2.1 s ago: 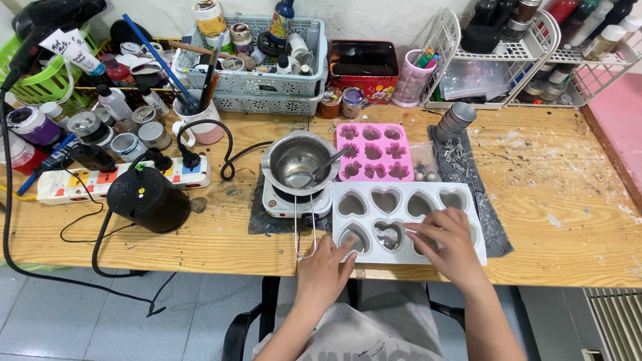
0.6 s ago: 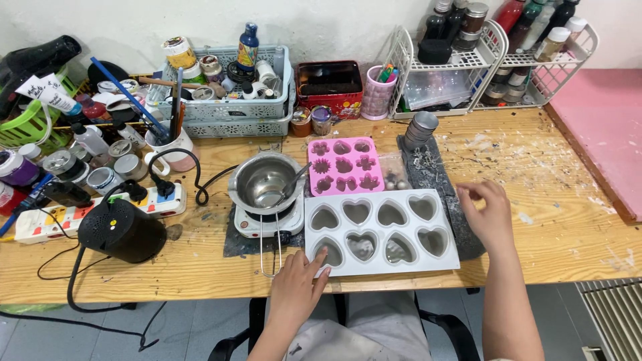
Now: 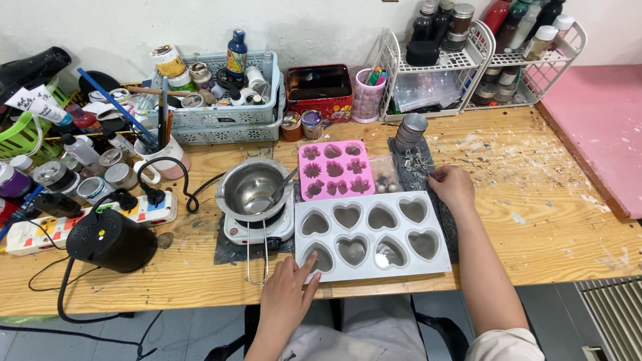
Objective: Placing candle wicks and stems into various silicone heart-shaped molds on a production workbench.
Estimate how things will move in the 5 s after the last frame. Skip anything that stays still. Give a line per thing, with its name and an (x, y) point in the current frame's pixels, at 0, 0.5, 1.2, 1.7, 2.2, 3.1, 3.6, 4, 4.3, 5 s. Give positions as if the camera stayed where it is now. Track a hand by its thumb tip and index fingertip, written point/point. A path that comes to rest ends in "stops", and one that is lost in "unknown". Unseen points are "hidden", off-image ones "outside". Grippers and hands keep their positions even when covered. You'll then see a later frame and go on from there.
short white candle wick with metal base: hidden (436, 164) (362, 256) (360, 271) (358, 281) (340, 225) hidden hidden hidden hidden
left hand: (319, 279)/(314, 255) (319, 279)/(314, 254) (358, 265)/(361, 245) (354, 278)/(359, 264) (351, 286)/(357, 272) (343, 273)/(326, 244) stops
right hand: (428, 181)/(435, 176) (438, 169)/(440, 163) (371, 264)/(366, 253) (366, 276)/(365, 269) (361, 293)/(365, 282) (349, 231)/(345, 222) (320, 222)/(320, 219) (321, 222)/(321, 220) stops

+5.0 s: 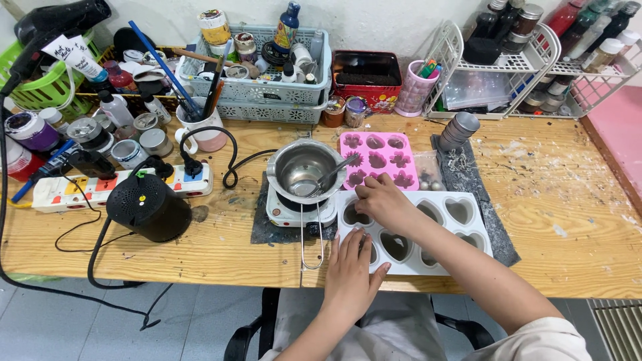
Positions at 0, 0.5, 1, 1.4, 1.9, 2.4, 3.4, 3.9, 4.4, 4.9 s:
short white candle wick with metal base: hidden hidden hidden hidden hidden hidden hidden hidden (469, 166) (478, 190)
left hand: (388, 265)/(366, 236) (388, 265)/(367, 238) (389, 264)/(367, 237) (388, 264)/(367, 237) (389, 264)/(367, 237) (390, 265)/(368, 237) (393, 247)/(369, 215) (368, 258)/(358, 223) (363, 264)/(363, 239) (429, 243)/(429, 217)
right hand: (365, 213)/(363, 211) (364, 213)/(365, 212) (365, 212)/(366, 212) (369, 213)/(367, 211) (368, 213)/(366, 212) (377, 207)/(378, 200) (479, 183)/(478, 176) (466, 175)/(466, 168) (473, 171)/(473, 167) (486, 189)/(485, 185)

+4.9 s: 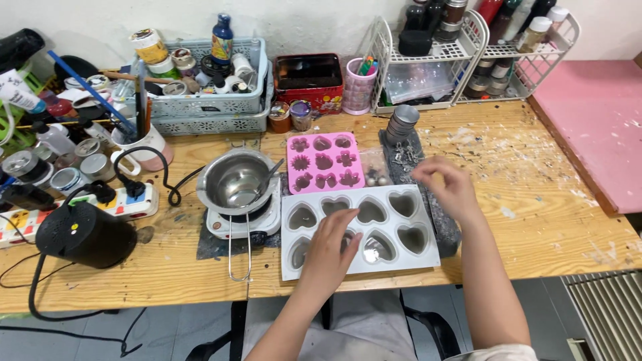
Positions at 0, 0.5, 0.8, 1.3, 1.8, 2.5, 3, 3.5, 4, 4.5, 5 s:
short white candle wick with metal base: (412, 178) (385, 231) (382, 235) (376, 235) (378, 243) (380, 226) (366, 200) (353, 195) (365, 180) (360, 161) (358, 162)
left hand: (357, 237)/(354, 211) (381, 244)/(379, 225) (376, 240)/(376, 229) (369, 241)/(370, 232) (371, 250)/(369, 241) (370, 233)/(370, 224) (360, 207)/(360, 198) (348, 200)/(349, 189) (340, 197)/(341, 185) (354, 215)/(345, 188) (354, 212)/(342, 187)
right hand: (419, 176)/(418, 173) (395, 236)/(392, 229) (389, 240)/(387, 232) (384, 242)/(385, 232) (386, 250)/(387, 240) (391, 235)/(388, 228) (378, 205)/(375, 198) (363, 201)/(361, 193) (371, 184)/(370, 178) (368, 163)/(364, 158) (363, 164)/(361, 160)

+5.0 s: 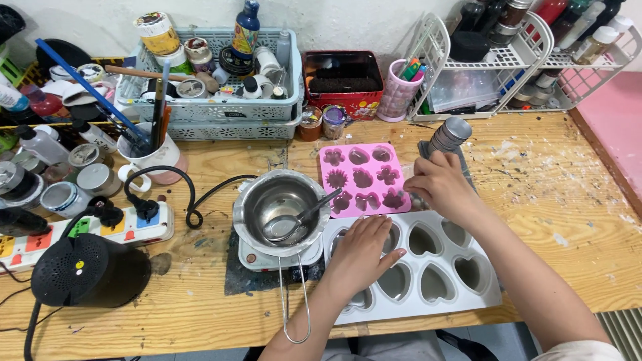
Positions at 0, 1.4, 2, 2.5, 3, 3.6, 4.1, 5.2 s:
short white candle wick with metal base: hidden hidden hidden hidden (454, 191) (429, 245) (406, 283) (451, 292)
left hand: (403, 253)/(386, 220) (401, 251)/(387, 221) (401, 251)/(387, 221) (398, 248)/(395, 224) (443, 261)/(436, 240) (433, 263)/(427, 243) (401, 295)/(407, 275) (427, 305)/(424, 273)
right hand: (409, 193)/(406, 188) (398, 200)/(395, 197) (413, 194)/(408, 185) (471, 194)/(472, 186) (459, 195)/(460, 189) (434, 253)/(432, 245) (415, 287)/(414, 278) (461, 301)/(461, 291)

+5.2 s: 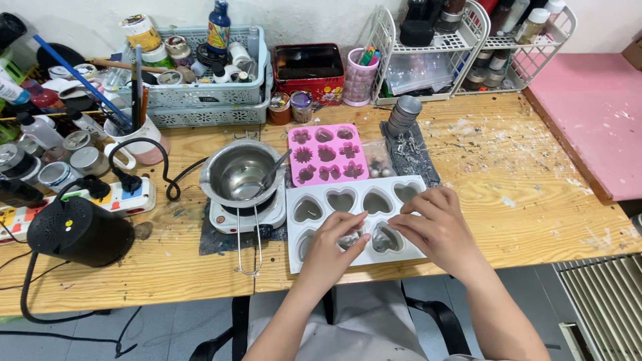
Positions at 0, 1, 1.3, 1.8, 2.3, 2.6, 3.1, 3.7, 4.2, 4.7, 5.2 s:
short white candle wick with metal base: hidden hidden hidden hidden hidden hidden (418, 156) (403, 195) (414, 224) (425, 220) (451, 214)
left hand: (369, 238)/(368, 213) (374, 256)/(373, 243) (376, 255)/(375, 241) (378, 254)/(377, 239) (385, 256)/(389, 239) (385, 255)/(387, 237) (387, 251)/(387, 228) (406, 215)/(398, 184) (407, 231)/(412, 219) (414, 228)/(418, 215) (422, 234)/(425, 212)
right hand: (394, 231)/(393, 221) (393, 242)/(391, 238) (392, 243)/(388, 238) (391, 243)/(388, 235) (458, 180)/(458, 173) (454, 162)/(454, 153) (421, 159)/(421, 153) (409, 203)/(408, 195) (419, 230)/(419, 221) (432, 226)/(435, 219) (460, 215)/(458, 209)

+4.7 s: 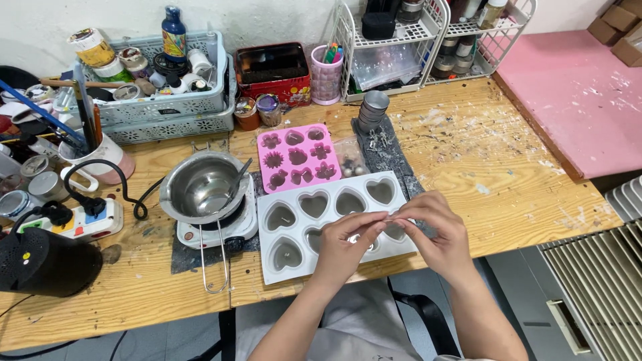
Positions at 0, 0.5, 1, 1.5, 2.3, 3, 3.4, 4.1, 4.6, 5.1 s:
short white candle wick with metal base: (390, 218) (416, 209) (412, 234) (413, 236) (417, 219) (333, 176) (314, 166) (329, 146) (320, 170) (298, 165)
left hand: (381, 226)/(384, 213) (389, 231)/(390, 210) (372, 245)/(372, 229) (372, 248)/(372, 229) (337, 225)/(327, 199) (326, 191)/(317, 166) (310, 175)/(311, 166) (315, 190)/(312, 177) (317, 182)/(315, 173) (338, 211)/(316, 180)
right hand: (397, 223)/(398, 216) (425, 209)/(422, 203) (420, 231)/(417, 230) (421, 235)/(419, 233) (427, 220)/(427, 215) (344, 177)/(340, 172) (324, 172)/(319, 164) (339, 149)/(333, 142) (328, 175)/(325, 167) (309, 171)/(300, 162)

